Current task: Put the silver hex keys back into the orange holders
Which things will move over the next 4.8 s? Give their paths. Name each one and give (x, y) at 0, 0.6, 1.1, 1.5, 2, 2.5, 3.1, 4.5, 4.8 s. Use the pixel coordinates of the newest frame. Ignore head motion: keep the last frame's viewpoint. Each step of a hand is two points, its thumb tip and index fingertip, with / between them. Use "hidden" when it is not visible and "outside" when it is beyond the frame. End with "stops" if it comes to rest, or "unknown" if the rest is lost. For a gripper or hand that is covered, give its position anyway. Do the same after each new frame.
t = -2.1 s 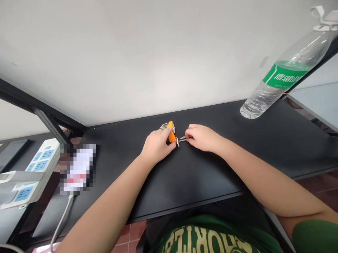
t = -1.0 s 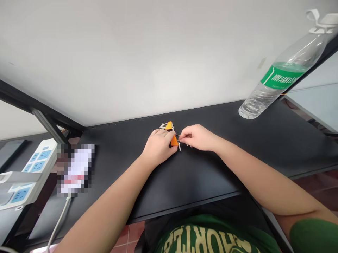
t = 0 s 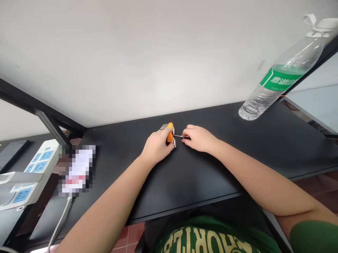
right hand: (185, 139)/(186, 139) (188, 138)/(188, 140) (188, 137)/(187, 139) (187, 137)/(187, 140) (183, 138)/(185, 138) (175, 135)/(180, 138) (175, 138)/(178, 141) (186, 138)/(186, 141) (185, 137)/(187, 142)

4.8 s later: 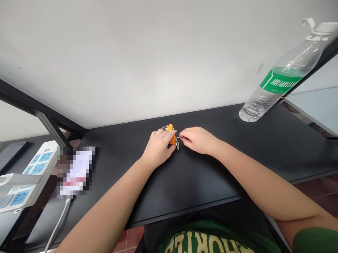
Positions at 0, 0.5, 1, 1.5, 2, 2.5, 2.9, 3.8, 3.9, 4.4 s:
thin silver hex key: hidden hidden hidden hidden (187, 135) (184, 134) (180, 138) stops
right hand: (185, 139)/(186, 144) (180, 137)/(178, 141) (180, 134)/(177, 135) (173, 137)/(181, 139) (190, 139)/(191, 141) (191, 142)/(191, 143) (188, 141)/(187, 143) (184, 140)/(186, 144) stops

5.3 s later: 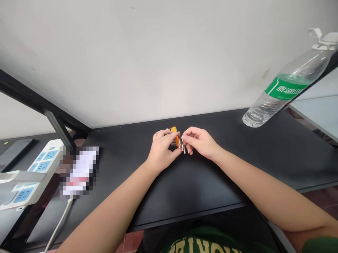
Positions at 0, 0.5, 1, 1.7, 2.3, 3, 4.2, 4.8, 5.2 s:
orange hex key holder: (177, 141) (177, 142) (178, 143) (180, 147) (175, 143) (177, 145) stops
right hand: (181, 137)/(184, 140) (179, 140)/(183, 144) (179, 141)/(184, 146) (180, 145)/(183, 149) (178, 149)/(179, 146) (181, 140)/(188, 144) (189, 145)/(189, 145) (186, 141)/(188, 142) (180, 136)/(183, 139)

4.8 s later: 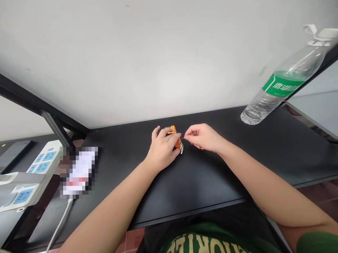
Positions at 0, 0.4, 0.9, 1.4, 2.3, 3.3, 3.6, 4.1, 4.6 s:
orange hex key holder: (177, 143) (178, 142) (178, 144) (179, 145) (194, 127) (198, 127) stops
orange hex key holder: (173, 129) (173, 129) (173, 129) (173, 129) (173, 129) (173, 139) (174, 138) stops
left hand: (177, 146)/(182, 137) (180, 147)/(181, 138) (178, 146)/(183, 135) (179, 144)/(182, 134) (173, 141)/(171, 124) (174, 145)/(173, 134) (175, 143)/(175, 132) stops
right hand: (185, 139)/(186, 141) (178, 134)/(182, 137) (176, 140)/(181, 140) (175, 142)/(176, 139) (191, 130)/(186, 126) (178, 145)/(175, 139) (181, 144)/(178, 138) (181, 145)/(183, 139) (179, 135)/(184, 144)

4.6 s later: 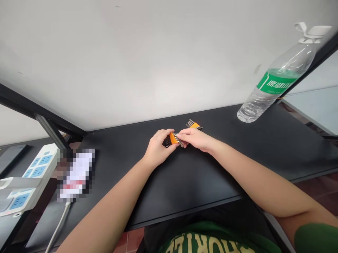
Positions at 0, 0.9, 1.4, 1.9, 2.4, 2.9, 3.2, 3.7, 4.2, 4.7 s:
bunch of large silver hex keys: (178, 140) (178, 140) (176, 139) (176, 140) (178, 137) (179, 140) (176, 139) (175, 137) (173, 135) (173, 134)
right hand: (176, 135)/(181, 144) (174, 133)/(181, 142) (176, 131)/(181, 141) (176, 131)/(179, 143) (177, 130)/(180, 136) (177, 132)/(180, 136) (177, 137)/(178, 140) (178, 134)/(184, 139) (178, 129)/(182, 134) (181, 125)/(183, 131)

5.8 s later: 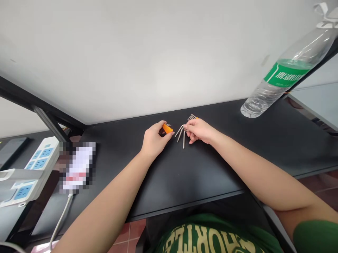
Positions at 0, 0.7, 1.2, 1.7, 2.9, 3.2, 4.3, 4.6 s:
orange hex key holder: (167, 129) (169, 129) (169, 131) (174, 133) (177, 137) (176, 135) (169, 129) (168, 129)
bunch of large silver hex keys: (181, 133) (181, 134) (177, 140) stops
left hand: (172, 133)/(169, 125) (173, 134)/(170, 125) (174, 135)/(171, 126) (177, 139)/(172, 126) (180, 143)/(176, 132) (179, 141)/(175, 131) (173, 133)/(166, 125) (173, 133)/(166, 125)
right hand: (180, 125)/(186, 130) (190, 133)/(186, 129) (187, 134)/(181, 136) (179, 132)/(173, 131) (179, 131)/(185, 136) (177, 128)/(184, 134) (183, 127)/(185, 131) (183, 129)/(186, 132)

